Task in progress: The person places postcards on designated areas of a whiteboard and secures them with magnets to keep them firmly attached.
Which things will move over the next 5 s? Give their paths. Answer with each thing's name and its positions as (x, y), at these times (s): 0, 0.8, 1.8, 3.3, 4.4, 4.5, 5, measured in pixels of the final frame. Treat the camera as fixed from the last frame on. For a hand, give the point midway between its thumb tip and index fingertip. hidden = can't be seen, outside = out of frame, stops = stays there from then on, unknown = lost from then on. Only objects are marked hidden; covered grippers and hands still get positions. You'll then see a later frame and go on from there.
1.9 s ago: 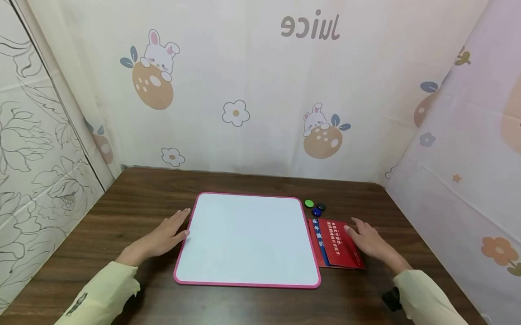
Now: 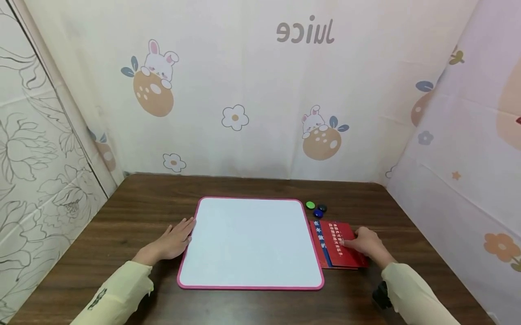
red postcard with two lines of white text: (342, 244) (344, 244) (346, 240) (315, 235) (298, 237) stops
right hand: (360, 242) (362, 241) (368, 235) (336, 229) (318, 230) stops

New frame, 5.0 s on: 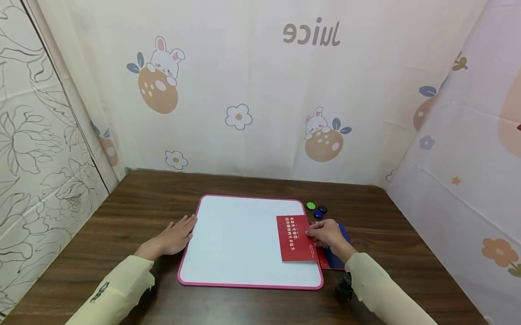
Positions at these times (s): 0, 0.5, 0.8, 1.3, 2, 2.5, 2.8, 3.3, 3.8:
right hand: (317, 233) (316, 234) (316, 234) (316, 234) (315, 234) (315, 235) (317, 230) (328, 217) (332, 208)

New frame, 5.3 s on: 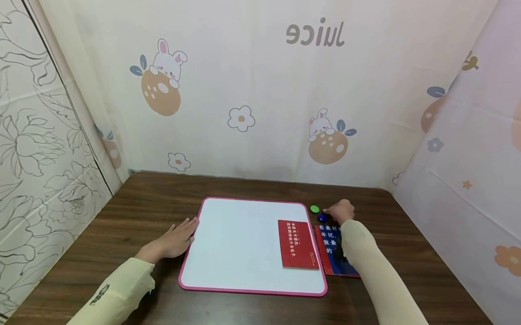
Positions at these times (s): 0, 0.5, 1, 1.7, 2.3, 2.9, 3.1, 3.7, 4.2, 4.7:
black round magnet: (327, 212) (328, 212) (327, 211) (324, 208) (315, 210) (301, 214) (298, 216) (294, 219) stops
right hand: (337, 214) (337, 213) (337, 210) (334, 208) (323, 209) (310, 214) (308, 216) (302, 219) stops

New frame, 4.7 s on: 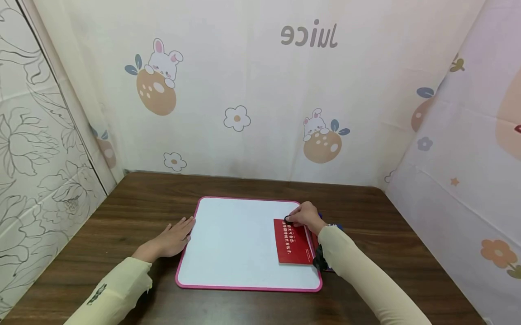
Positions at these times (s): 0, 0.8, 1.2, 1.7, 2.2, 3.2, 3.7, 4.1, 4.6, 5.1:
blue postcard with white text: (337, 250) (337, 250) (337, 250) (337, 250) (337, 250) (337, 250) (351, 247) (352, 249) (350, 249) (355, 253)
right hand: (297, 218) (298, 218) (299, 217) (310, 216) (323, 219) (351, 232) (355, 240) (355, 242) (355, 240) (361, 238)

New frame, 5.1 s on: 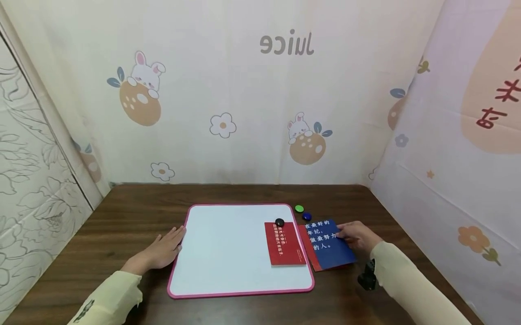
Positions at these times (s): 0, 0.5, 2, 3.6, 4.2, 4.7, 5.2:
blue postcard with white text: (330, 244) (330, 240) (294, 234) (257, 236) (249, 238) stops
right hand: (348, 234) (349, 229) (311, 223) (275, 225) (268, 226) (269, 228) (267, 231)

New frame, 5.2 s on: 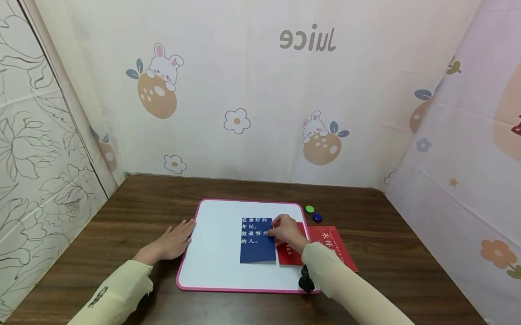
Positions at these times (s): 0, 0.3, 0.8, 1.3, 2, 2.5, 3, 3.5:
right hand: (277, 231) (276, 233) (275, 234) (275, 233) (276, 233) (290, 220) (309, 211) (320, 211)

